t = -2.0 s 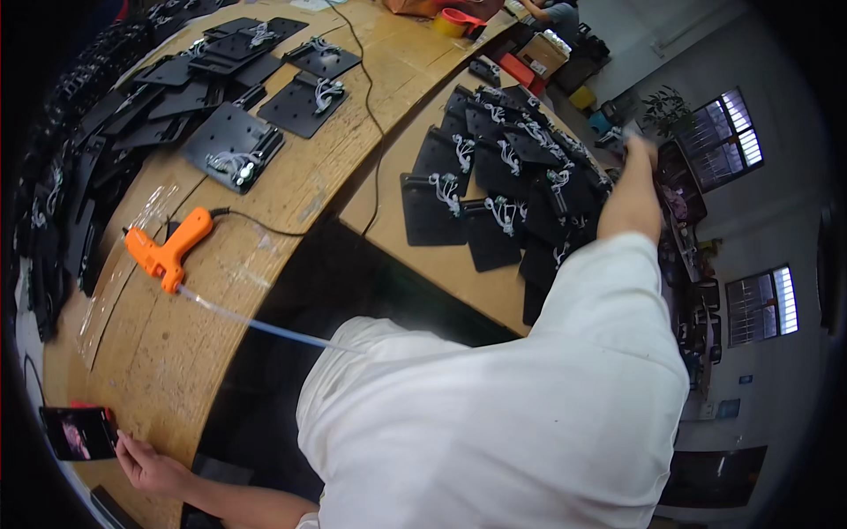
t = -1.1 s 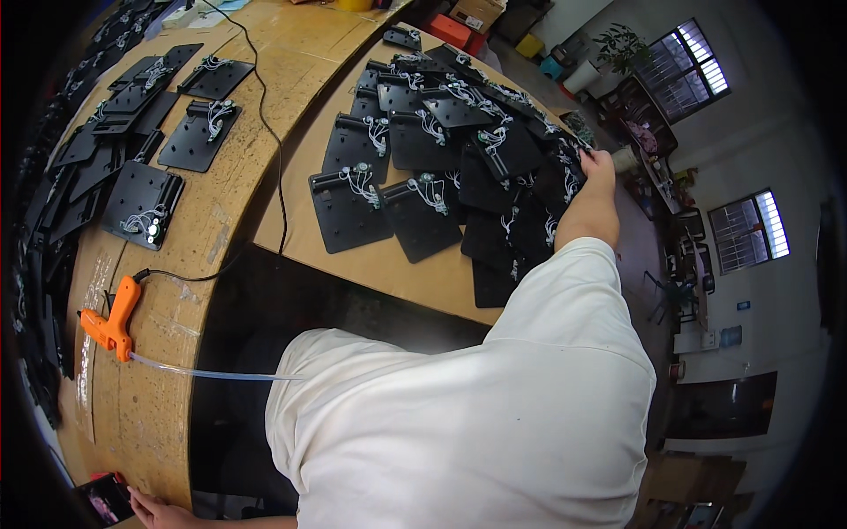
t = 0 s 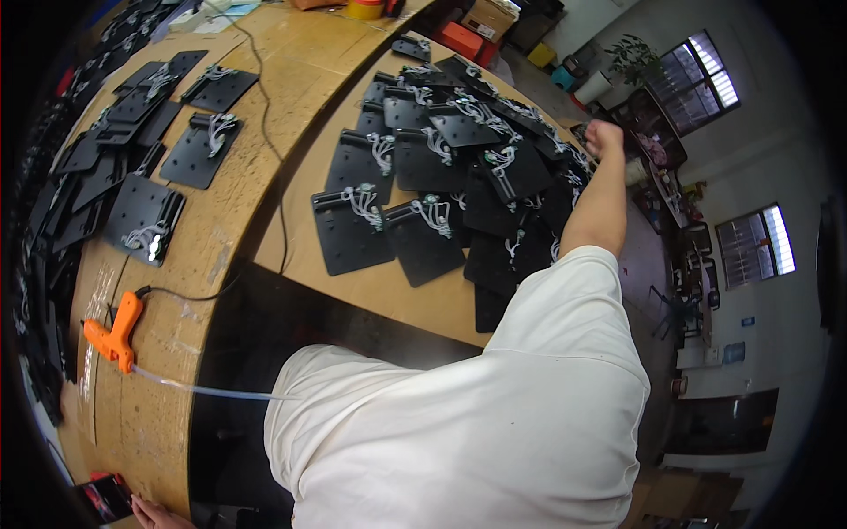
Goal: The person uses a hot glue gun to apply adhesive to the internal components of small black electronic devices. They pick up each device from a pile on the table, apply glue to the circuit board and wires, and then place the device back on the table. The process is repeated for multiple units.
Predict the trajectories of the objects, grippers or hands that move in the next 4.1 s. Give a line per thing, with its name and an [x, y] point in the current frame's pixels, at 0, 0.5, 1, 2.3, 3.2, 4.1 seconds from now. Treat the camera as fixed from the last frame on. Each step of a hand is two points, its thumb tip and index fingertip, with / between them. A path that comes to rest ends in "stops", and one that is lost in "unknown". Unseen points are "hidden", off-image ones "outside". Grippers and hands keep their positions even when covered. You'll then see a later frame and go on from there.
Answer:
orange hot glue gun: [112, 337] [112, 337] [112, 337] [125, 410] [144, 403] [116, 346]
black plastic panel with white wires: [143, 218] [143, 218] [115, 369] [123, 450] [126, 453] outside
left hand: [133, 493]/[132, 488] [151, 499]/[151, 496] [125, 446]/[112, 446] [127, 465]/[133, 466] [126, 465]/[133, 464] outside
right hand: [591, 124]/[589, 122] [169, 166]/[191, 119] [112, 368]/[98, 371] [143, 430]/[144, 401] [165, 419]/[152, 391] [120, 332]/[131, 336]

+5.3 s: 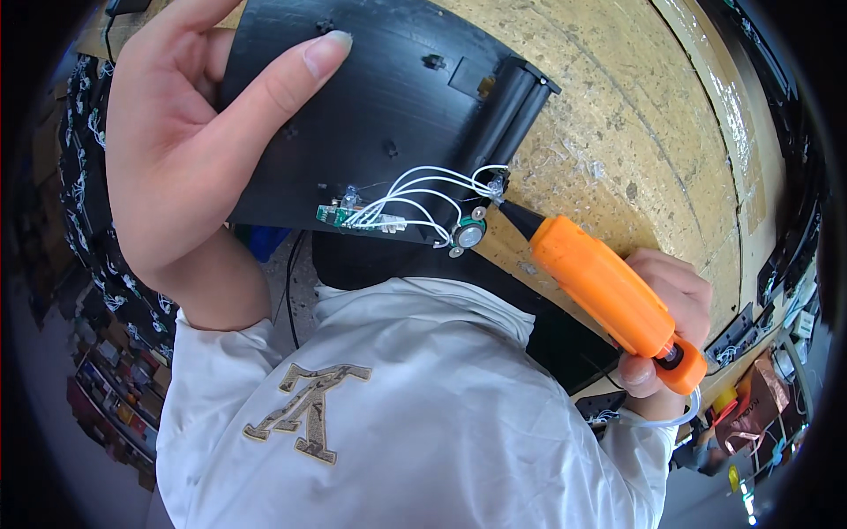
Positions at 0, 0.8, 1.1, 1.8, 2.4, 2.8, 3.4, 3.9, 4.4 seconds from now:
orange hot glue gun: [606, 291] [602, 283] [594, 288] [608, 284] [683, 223] [700, 196] [704, 183] [751, 228] [760, 228]
black plastic panel with white wires: [377, 126] [376, 127] [377, 123] [375, 119] [162, 98] [76, 268] [131, 269] hidden hidden
left hand: [323, 56]/outside [314, 57]/outside [312, 61]/outside [318, 63]/outside [90, 132]/[60, 115] [70, 285]/[69, 283] [116, 295]/[116, 286] [97, 167]/[129, 196] unknown
right hand: [589, 391]/[612, 305] [579, 365]/[611, 308] [573, 360]/[610, 311] [603, 383]/[610, 294] [684, 274]/[653, 237] [705, 231]/[680, 194] [717, 217]/[694, 184] [766, 275]/[722, 228] [773, 258]/[746, 226]

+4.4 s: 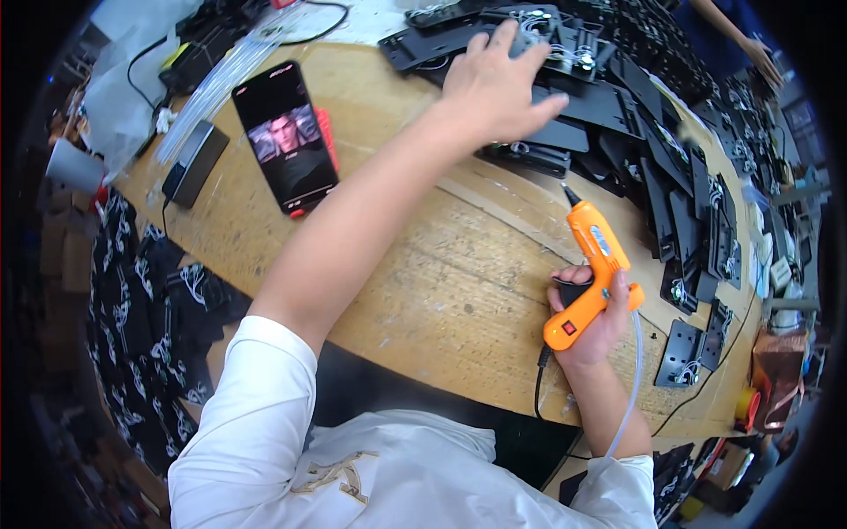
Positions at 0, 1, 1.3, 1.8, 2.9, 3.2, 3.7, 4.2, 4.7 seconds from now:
orange hot glue gun: [598, 264] [590, 263] [549, 301] [484, 323] [483, 337] [507, 320] [585, 277] [556, 294] [513, 311]
black plastic panel with white wires: [556, 50] [509, 138] [408, 238] [406, 244] [403, 237] [381, 227] [400, 218] [414, 210] [393, 223]
left hand: [559, 102]/[542, 45] [476, 174]/[465, 102] [378, 284]/[375, 250] [387, 282]/[379, 278] [382, 276]/[380, 260] [362, 273]/[365, 253] [348, 259]/[353, 207] [353, 243]/[352, 206] [319, 234]/[318, 204]
right hand: [627, 273]/[584, 273] [613, 271]/[572, 273] [598, 329]/[535, 328] [472, 376]/[496, 338] [465, 386]/[497, 351] [518, 361]/[519, 333] [631, 294]/[570, 301] [625, 309]/[545, 323] [547, 340]/[512, 325]

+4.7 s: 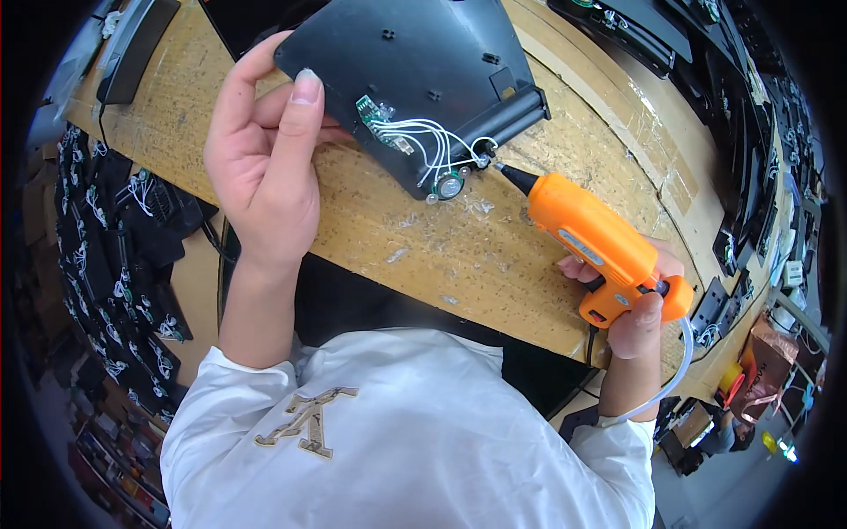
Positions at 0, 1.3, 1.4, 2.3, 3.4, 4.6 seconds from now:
orange hot glue gun: [598, 238] [583, 239] [582, 238] [574, 242] [580, 220] [661, 172]
black plastic panel with white wires: [417, 82] [414, 89] [415, 89] [412, 95] [405, 78] [105, 362]
left hand: [303, 84]/[305, 38] [301, 81]/[297, 37] [300, 83]/[298, 36] [307, 86]/[292, 34] [334, 81]/[313, 43] [108, 387]/[113, 392]
right hand: [651, 304]/[584, 252] [602, 306]/[599, 281] [599, 304]/[597, 280] [568, 314]/[593, 285] [553, 274]/[590, 254] [679, 187]/[650, 166]

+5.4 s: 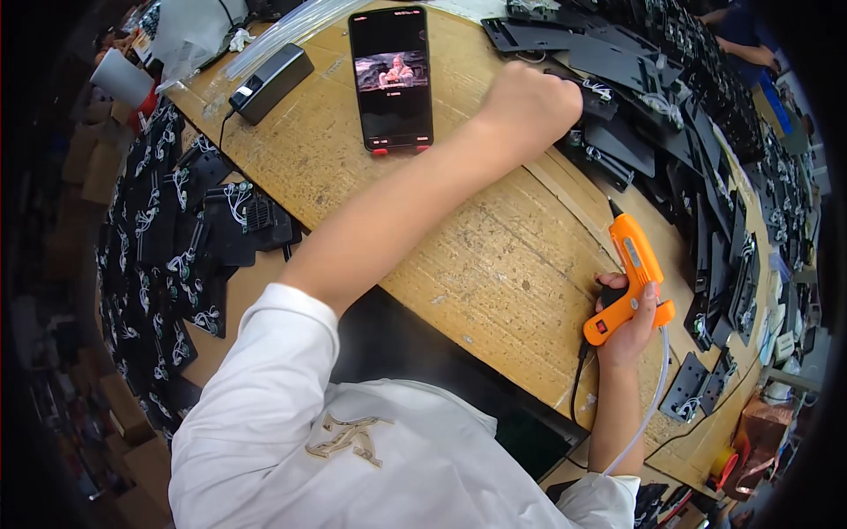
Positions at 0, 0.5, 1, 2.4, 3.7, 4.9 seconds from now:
orange hot glue gun: [634, 270] [643, 286] [582, 304] [523, 329] [605, 289] [550, 306]
black plastic panel with white wires: [569, 112] [475, 267] [462, 231] [461, 204] [494, 192] [489, 196]
left hand: [543, 105]/[540, 103] [438, 266]/[461, 245] [416, 256]/[458, 210] [460, 276]/[445, 195] [479, 234]/[459, 149] [450, 192]/[448, 144]
right hand: [651, 282]/[618, 277] [669, 320]/[618, 299] [598, 339]/[567, 319] [506, 356]/[540, 336] [635, 318]/[583, 306] [546, 341]/[562, 336]

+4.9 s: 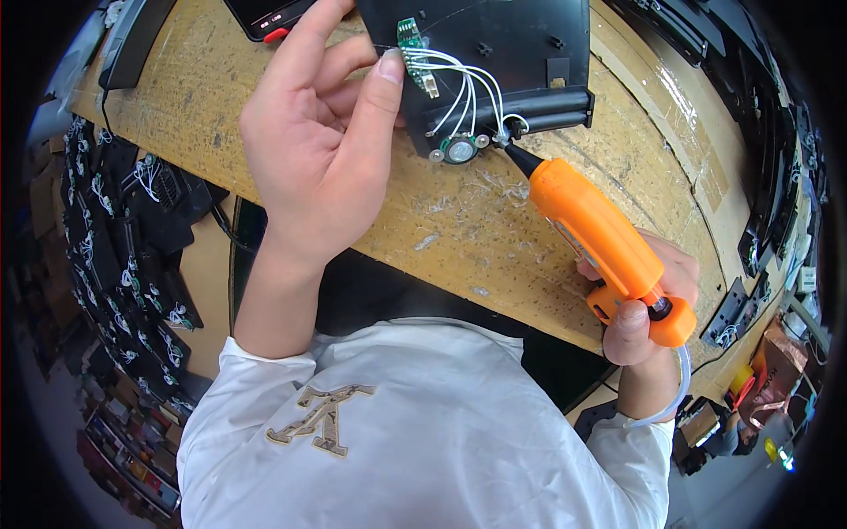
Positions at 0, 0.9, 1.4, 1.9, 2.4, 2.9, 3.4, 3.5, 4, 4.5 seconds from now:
orange hot glue gun: [600, 238] [603, 238] [600, 236] [597, 234] [611, 230] [586, 240] [640, 200] [639, 196] [643, 199] [673, 184]
black plastic panel with white wires: [483, 60] [468, 45] [467, 43] [470, 42] [461, 40] [471, 29] [106, 209] [118, 203] [130, 201] [130, 201]
left hand: [403, 63]/outside [391, 60]/outside [387, 61]/outside [393, 64]/[367, 0] [390, 61]/[361, 1] [398, 62]/[378, 2] [87, 246]/[80, 230] [99, 238]/[94, 222] [54, 228]/[47, 212] outside
right hand: [600, 311]/[612, 277] [594, 303]/[610, 283] [585, 300]/[608, 285] [594, 303]/[616, 288] [617, 305]/[615, 268] [565, 268]/[613, 270] [643, 233]/[633, 212] [642, 225]/[632, 208] [662, 228]/[635, 202] [689, 205]/[647, 180]

